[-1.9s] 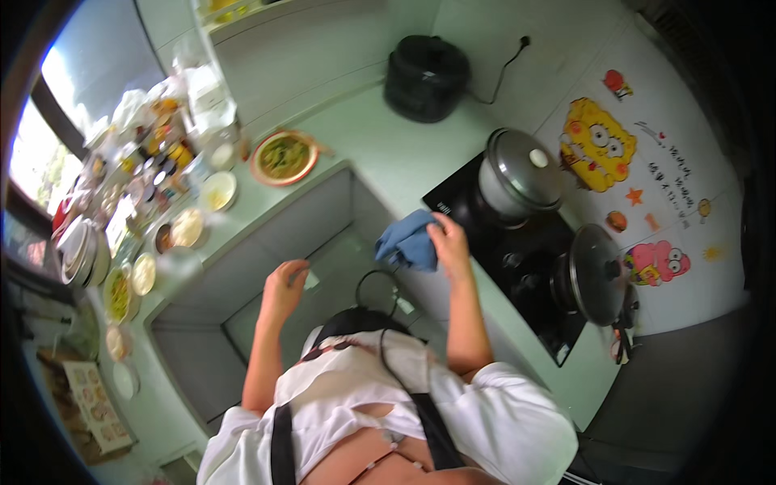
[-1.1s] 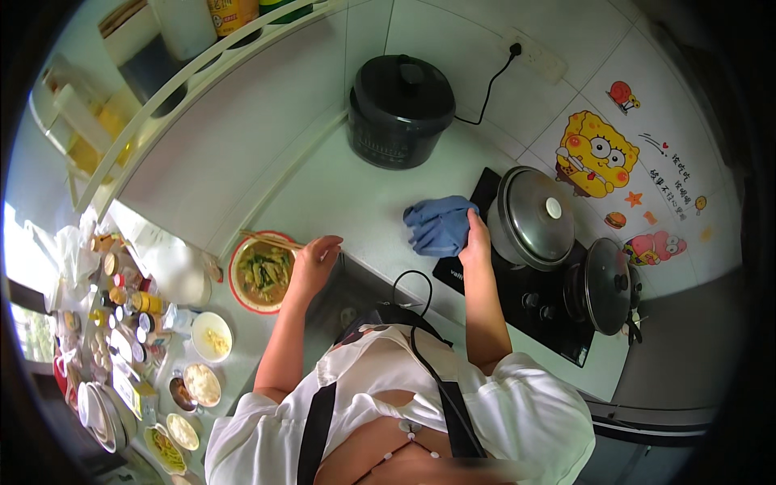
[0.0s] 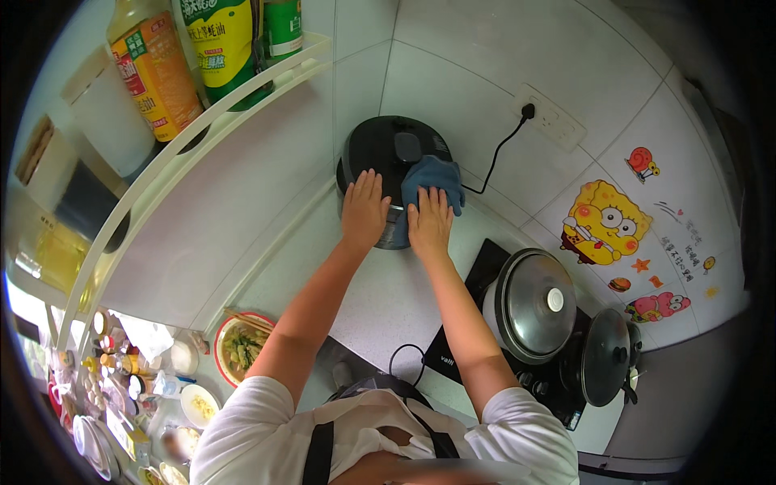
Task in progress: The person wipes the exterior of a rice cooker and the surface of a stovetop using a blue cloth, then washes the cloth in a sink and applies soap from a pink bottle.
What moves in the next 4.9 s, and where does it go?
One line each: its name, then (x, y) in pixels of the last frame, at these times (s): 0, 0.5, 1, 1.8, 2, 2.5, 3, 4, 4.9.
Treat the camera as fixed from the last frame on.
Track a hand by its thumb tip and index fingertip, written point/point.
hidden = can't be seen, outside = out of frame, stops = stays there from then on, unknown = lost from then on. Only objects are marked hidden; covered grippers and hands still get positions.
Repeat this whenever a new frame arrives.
blue cloth: (433, 182) (439, 151) (420, 132) (390, 181) (362, 156) (380, 129) (415, 125) (381, 167) (436, 205)
left hand: (387, 198)/(378, 175) (388, 200)/(380, 177) (389, 202)/(380, 179) (319, 177)/(327, 168) (312, 187)/(316, 181) (376, 192)/(359, 169) (366, 185)/(354, 163) (339, 169)/(347, 159) (351, 181)/(353, 168)
right hand: (411, 207)/(422, 188) (431, 161)/(437, 147) (425, 141)/(424, 130) (364, 195)/(359, 181) (348, 158)/(348, 150) (381, 113)/(394, 118) (432, 123)/(436, 130) (362, 178)/(366, 173) (444, 196)/(439, 204)

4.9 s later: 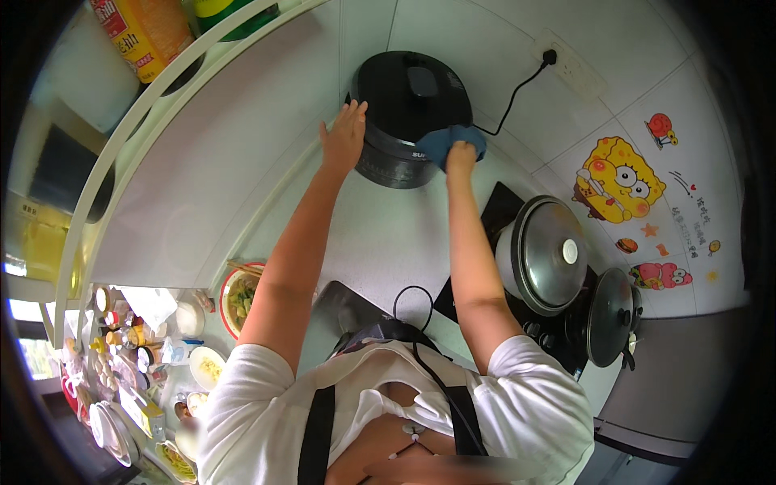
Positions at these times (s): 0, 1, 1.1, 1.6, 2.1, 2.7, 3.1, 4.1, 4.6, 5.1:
blue cloth: (450, 144) (454, 233) (456, 237) (466, 234) (461, 234) (449, 232) (444, 232) (447, 234) (458, 145) (461, 89)
left hand: (362, 118)/(363, 104) (437, 89)/(412, 57) (432, 89)/(412, 60) (425, 85)/(411, 66) (431, 86)/(414, 63) (430, 89)/(419, 62) (434, 92)/(423, 65) (427, 83)/(408, 64) (391, 111)/(365, 92) (392, 117)/(368, 96)
right hand: (459, 136)/(453, 144) (471, 225)/(468, 226) (472, 230)/(468, 229) (481, 229)/(478, 231) (476, 226)/(472, 227) (463, 225)/(459, 224) (457, 227)/(452, 227) (460, 226)/(457, 225) (446, 150)/(449, 149) (454, 76)/(455, 79)

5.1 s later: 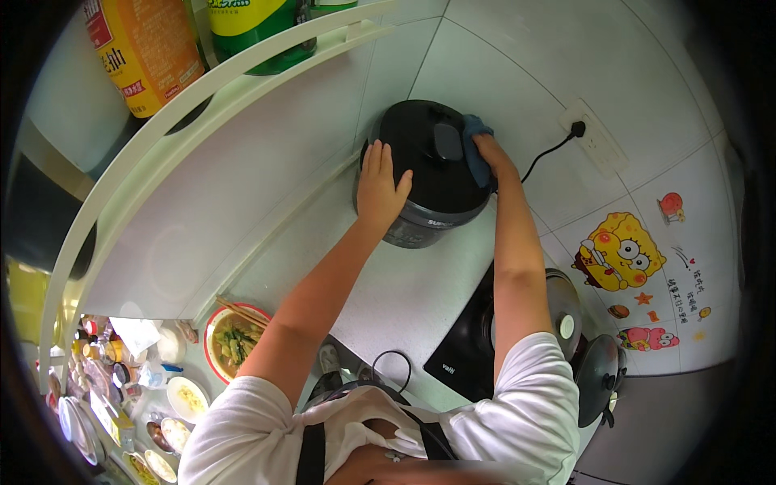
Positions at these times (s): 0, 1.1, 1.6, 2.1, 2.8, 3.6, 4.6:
blue cloth: (478, 145) (388, 145) (379, 251) (362, 254) (358, 190) (356, 196) (354, 220)
left hand: (408, 173)/(386, 146) (326, 201)/(317, 190) (369, 222)/(360, 215) (352, 238)/(367, 232) (354, 172)/(353, 165) (364, 189)/(355, 181) (354, 201)/(348, 191)
right hand: (474, 132)/(472, 133) (368, 185)/(365, 169) (394, 259)/(381, 250) (378, 248)/(376, 241) (418, 178)/(414, 160) stops

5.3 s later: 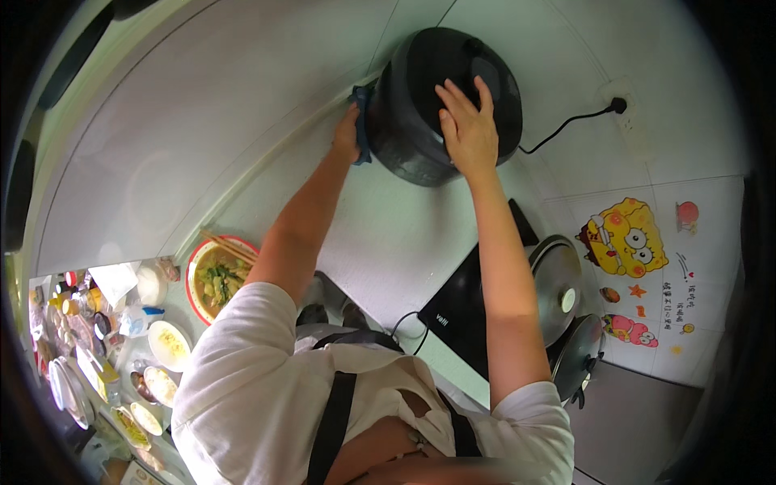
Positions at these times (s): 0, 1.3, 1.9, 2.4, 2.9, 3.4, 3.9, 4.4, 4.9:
blue cloth: (361, 121) (382, 156) (385, 188) (427, 187) (388, 152) (465, 197) (424, 169) (423, 169) (443, 186)
left hand: (357, 105)/(361, 100) (406, 172)/(386, 152) (394, 120)/(394, 96) (414, 108)/(430, 92) stops
right hand: (447, 109)/(444, 89) (442, 108)/(440, 88) (392, 204)/(399, 183) (439, 181)/(438, 181) (418, 149)/(419, 150) (461, 200)/(463, 202) (426, 157)/(457, 158) (424, 154)/(446, 154) (466, 173)/(483, 172)

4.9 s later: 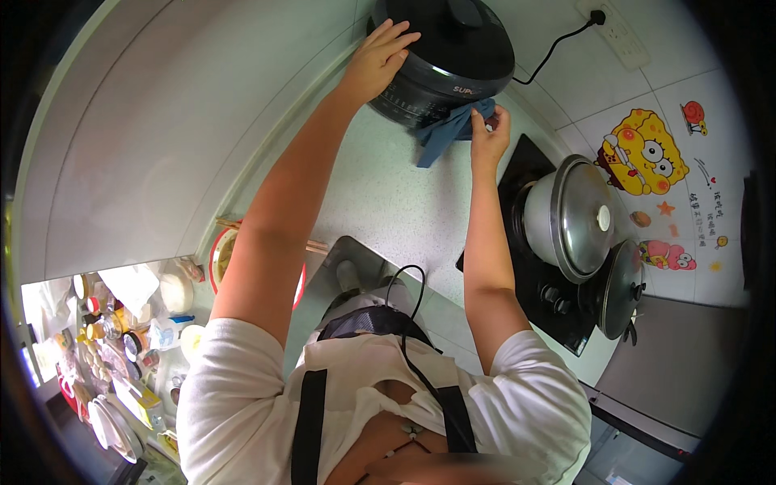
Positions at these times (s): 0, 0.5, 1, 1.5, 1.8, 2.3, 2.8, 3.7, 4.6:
blue cloth: (452, 129) (406, 119) (420, 124) (406, 124) (425, 134) (394, 117) (381, 135) (468, 143) (367, 122)
right hand: (472, 111)/(488, 107) (426, 98)/(447, 101) (429, 103)/(447, 114) (423, 102)/(441, 114) (458, 113)/(464, 122) (414, 101)/(430, 113) (398, 130)/(405, 142) (486, 131)/(486, 129) (371, 114)/(377, 113)

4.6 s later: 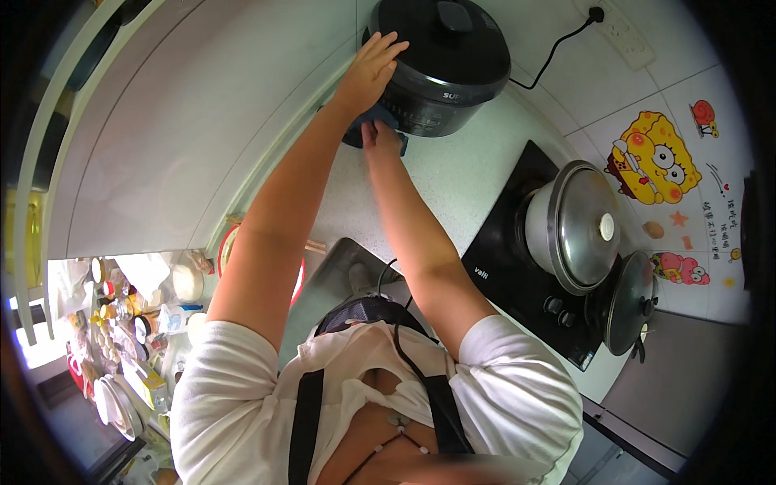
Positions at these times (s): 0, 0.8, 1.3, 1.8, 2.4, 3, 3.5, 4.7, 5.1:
blue cloth: (373, 129) (442, 138) (452, 136) (478, 108) (441, 136) (454, 123) (487, 93) (432, 142) (469, 178)
left hand: (390, 63)/(406, 45) (390, 61)/(402, 43) (393, 62)/(403, 43) (388, 57)/(391, 41) (398, 46)/(355, 25) (400, 52)/(359, 30) (400, 53)/(361, 29) (406, 52)/(366, 27) (402, 58)/(362, 34)
right hand: (377, 120)/(384, 119) (448, 133)/(459, 126) (453, 132)/(455, 125) (497, 91)/(494, 78) (452, 128)/(459, 116) (481, 101)/(467, 93) (476, 94)/(485, 73) (460, 116)/(442, 110) (500, 146)/(479, 142)

